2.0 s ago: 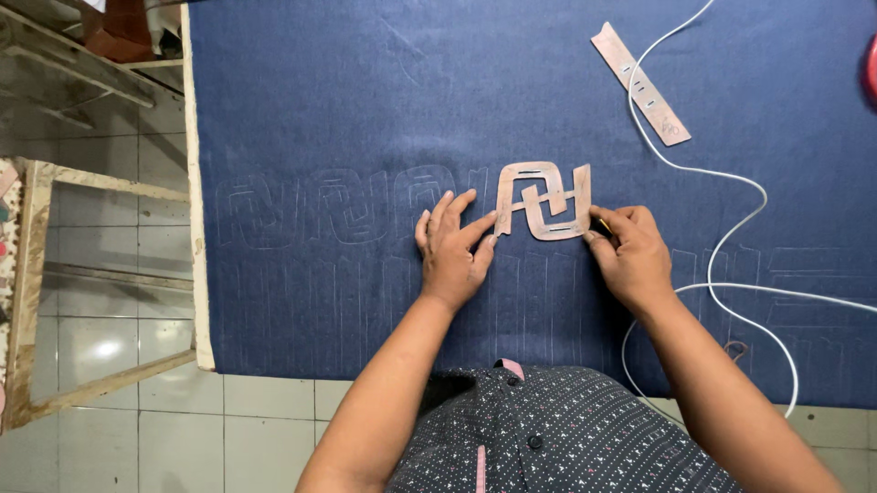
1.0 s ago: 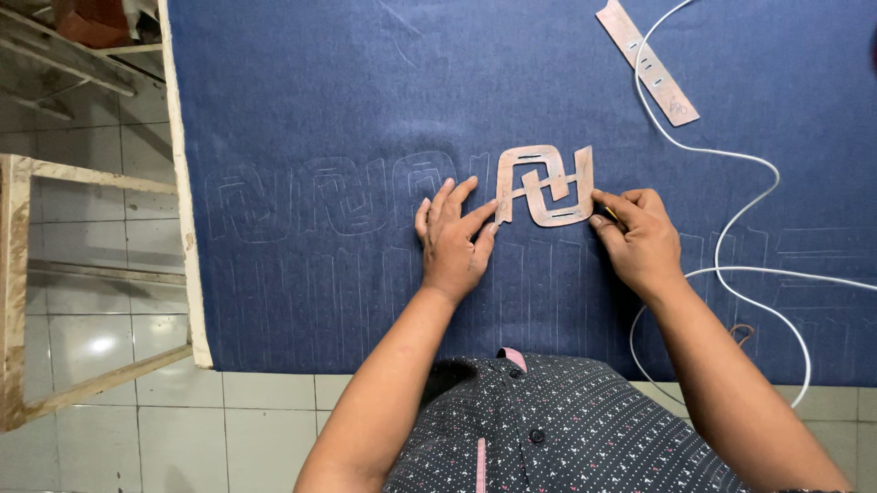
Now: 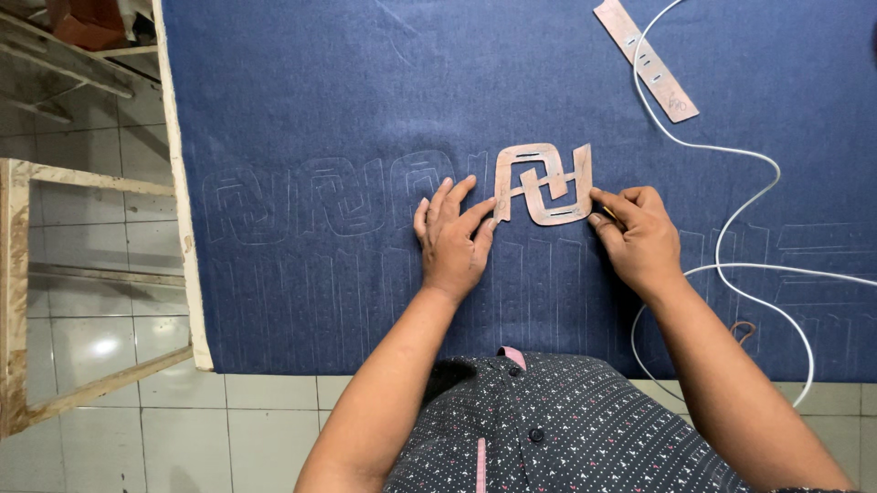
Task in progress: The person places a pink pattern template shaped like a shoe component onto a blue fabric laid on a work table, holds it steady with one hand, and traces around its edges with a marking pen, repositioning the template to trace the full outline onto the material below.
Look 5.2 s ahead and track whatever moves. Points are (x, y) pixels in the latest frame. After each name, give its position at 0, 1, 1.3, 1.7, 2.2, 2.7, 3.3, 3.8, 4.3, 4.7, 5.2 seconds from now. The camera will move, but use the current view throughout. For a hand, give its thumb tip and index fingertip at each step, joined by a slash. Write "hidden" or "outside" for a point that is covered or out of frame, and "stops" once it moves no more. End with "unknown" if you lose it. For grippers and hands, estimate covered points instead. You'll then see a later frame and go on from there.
thin marking pen: (608, 212) (608, 212) (595, 177) (500, 205) (509, 153) (576, 169) (593, 185) (587, 200) (567, 186) (571, 169) (526, 175)
left hand: (493, 225)/(494, 203) (517, 217)/(525, 199) (570, 240)/(551, 192) (568, 250)/(570, 210) (577, 254)/(549, 198) (577, 255)/(554, 194) (576, 258)/(553, 196) (537, 225)/(537, 191) (527, 220)/(532, 210) (504, 208)/(516, 185) (508, 211)/(511, 195)
right hand: (593, 219)/(595, 193) (593, 219)/(595, 193) (590, 186)/(587, 171) (497, 207)/(501, 202) (512, 159)/(509, 157) (572, 164)/(576, 161) (586, 186)/(588, 182) (579, 204)/(584, 198) (563, 191)/(568, 184) (563, 171)/(565, 166) (524, 180)/(523, 174)

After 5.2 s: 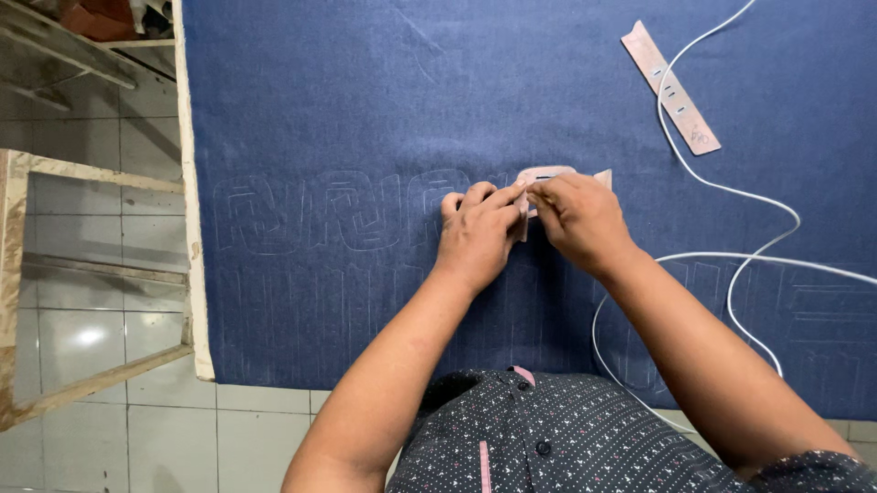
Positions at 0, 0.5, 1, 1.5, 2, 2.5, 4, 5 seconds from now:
thin marking pen: (539, 194) (547, 233) (532, 247) (552, 220) (554, 198) (574, 192) (615, 183) (610, 248)
left hand: (518, 229)/(522, 213) (512, 225)/(518, 220) (514, 225)/(518, 220) (516, 227)/(518, 220) (515, 230)/(524, 206) (532, 235)/(545, 211) (552, 234)/(564, 203) (552, 241)/(555, 207)
right hand: (536, 199)/(536, 193) (543, 237)/(541, 228) (534, 256)/(530, 246) (547, 229)/(547, 221) (549, 204)/(550, 197) (566, 194)/(568, 189) (605, 186)/(610, 183) (599, 252)/(604, 245)

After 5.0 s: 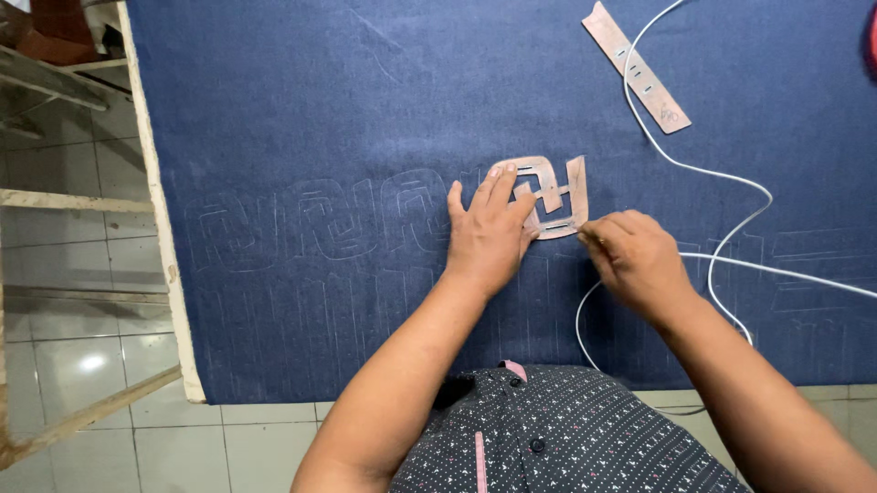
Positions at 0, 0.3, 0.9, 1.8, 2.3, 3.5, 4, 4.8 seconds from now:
pink interlocking cut-out template: (539, 196) (540, 197) (541, 196) (537, 197) (532, 195) (494, 183) (507, 188) (598, 218)
thin marking pen: (591, 236) (558, 246) (547, 224) (588, 192) (544, 166) (683, 273) (694, 276) (653, 228)
left hand: (533, 233)/(532, 199) (520, 224)/(529, 202) (508, 221)/(521, 194) (530, 232)/(522, 198) (528, 231)/(521, 198) (485, 220)/(473, 178) (501, 213)/(474, 156) (578, 264)/(570, 259)
right hand: (580, 241)/(584, 234) (556, 249)/(557, 241) (543, 225)/(545, 217) (573, 196)/(574, 188) (537, 167)/(536, 161) (674, 276)/(692, 249) (685, 279)/(697, 255) (625, 229)/(621, 229)

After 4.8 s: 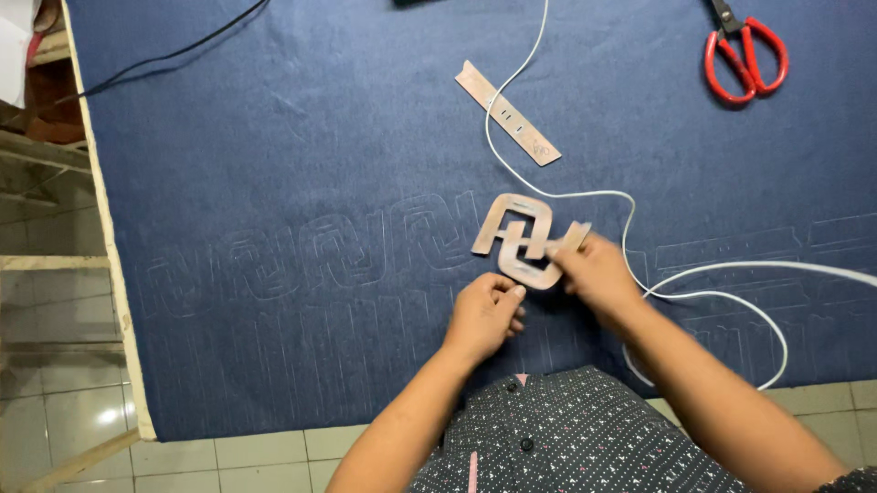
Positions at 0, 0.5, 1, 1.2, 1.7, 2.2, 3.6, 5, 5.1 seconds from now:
pink interlocking cut-out template: (528, 242) (536, 217) stops
thin marking pen: (578, 248) (602, 214) (602, 226) (601, 228) (604, 228) (601, 226) (604, 230) (497, 191) (500, 184)
left hand: (511, 288)/(505, 283) (488, 259)/(486, 224) (487, 259)/(484, 223) (488, 261)/(484, 225) (491, 263)/(485, 226) (491, 261)/(484, 225) (499, 256)/(503, 227) (552, 264)/(540, 230) (548, 261)/(537, 228)
right hand: (551, 251)/(552, 251) (581, 216)/(593, 198) (579, 235)/(580, 202) (581, 237)/(580, 203) (582, 237)/(582, 203) (579, 235)/(580, 200) (583, 241)/(584, 204) (496, 198)/(492, 195) (500, 188)/(497, 184)

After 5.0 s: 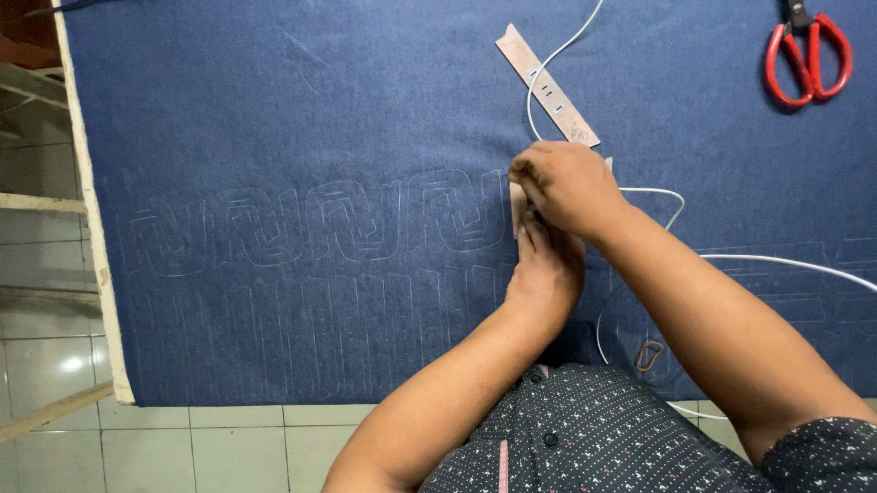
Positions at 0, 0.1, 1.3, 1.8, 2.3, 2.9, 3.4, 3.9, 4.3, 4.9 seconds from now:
thin marking pen: (522, 170) (526, 163) (608, 232) (604, 220) (582, 227) (581, 201) (543, 189) (548, 223) (549, 242) (555, 227)
left hand: (564, 252)/(556, 215) (562, 249)/(555, 213) (548, 245)/(552, 218) (539, 248)/(552, 221) (525, 237)/(545, 224) (516, 235)/(533, 205) (518, 235)/(519, 200) (510, 229)/(513, 214) stops
right hand: (519, 177)/(516, 174) (526, 167)/(522, 163) (594, 226)/(594, 212) (594, 220)/(593, 210) (575, 231)/(576, 220) (573, 206)/(574, 195) (539, 196)/(538, 185) (545, 230)/(540, 220) (545, 247)/(540, 238) (547, 234)/(543, 222)

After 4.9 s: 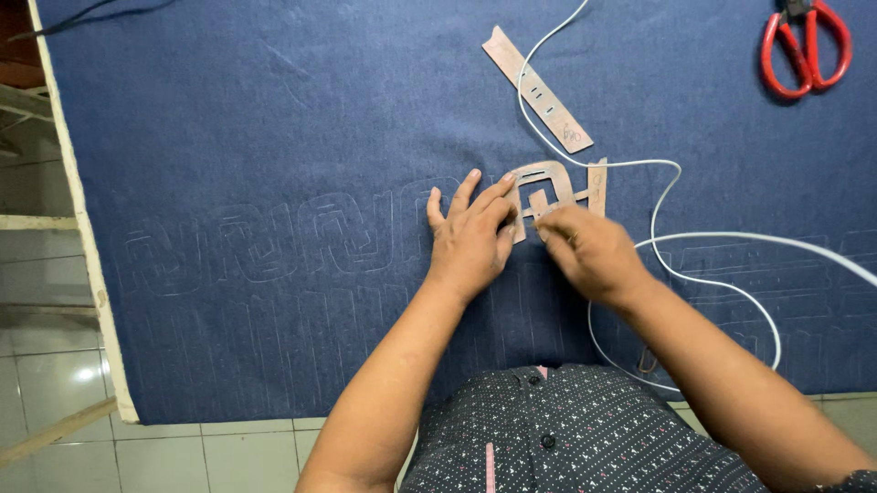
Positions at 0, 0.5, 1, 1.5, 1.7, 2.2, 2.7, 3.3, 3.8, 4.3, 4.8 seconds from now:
thin marking pen: (551, 229) (543, 198) (562, 190) (578, 211) (572, 227) (610, 197) (611, 172) (629, 157) (616, 236) (585, 258) (557, 250)
left hand: (511, 231)/(510, 216) (518, 234)/(521, 201) (518, 235)/(539, 209) (545, 237)/(541, 203) (543, 237)/(540, 206) (544, 237)/(540, 207) (542, 227)/(565, 201) (544, 230)/(565, 202) (543, 234)/(565, 202) (542, 235)/(543, 211) (517, 230)/(534, 199)
right hand: (543, 236)/(539, 224) (540, 205)/(538, 197) (555, 197)/(553, 188) (574, 219)/(568, 208) (570, 233)/(565, 222) (600, 202)/(601, 194) (602, 179)/(601, 171) (618, 161)/(619, 154) (611, 240)/(608, 227) (581, 263)/(577, 248) (553, 253)/(551, 242)

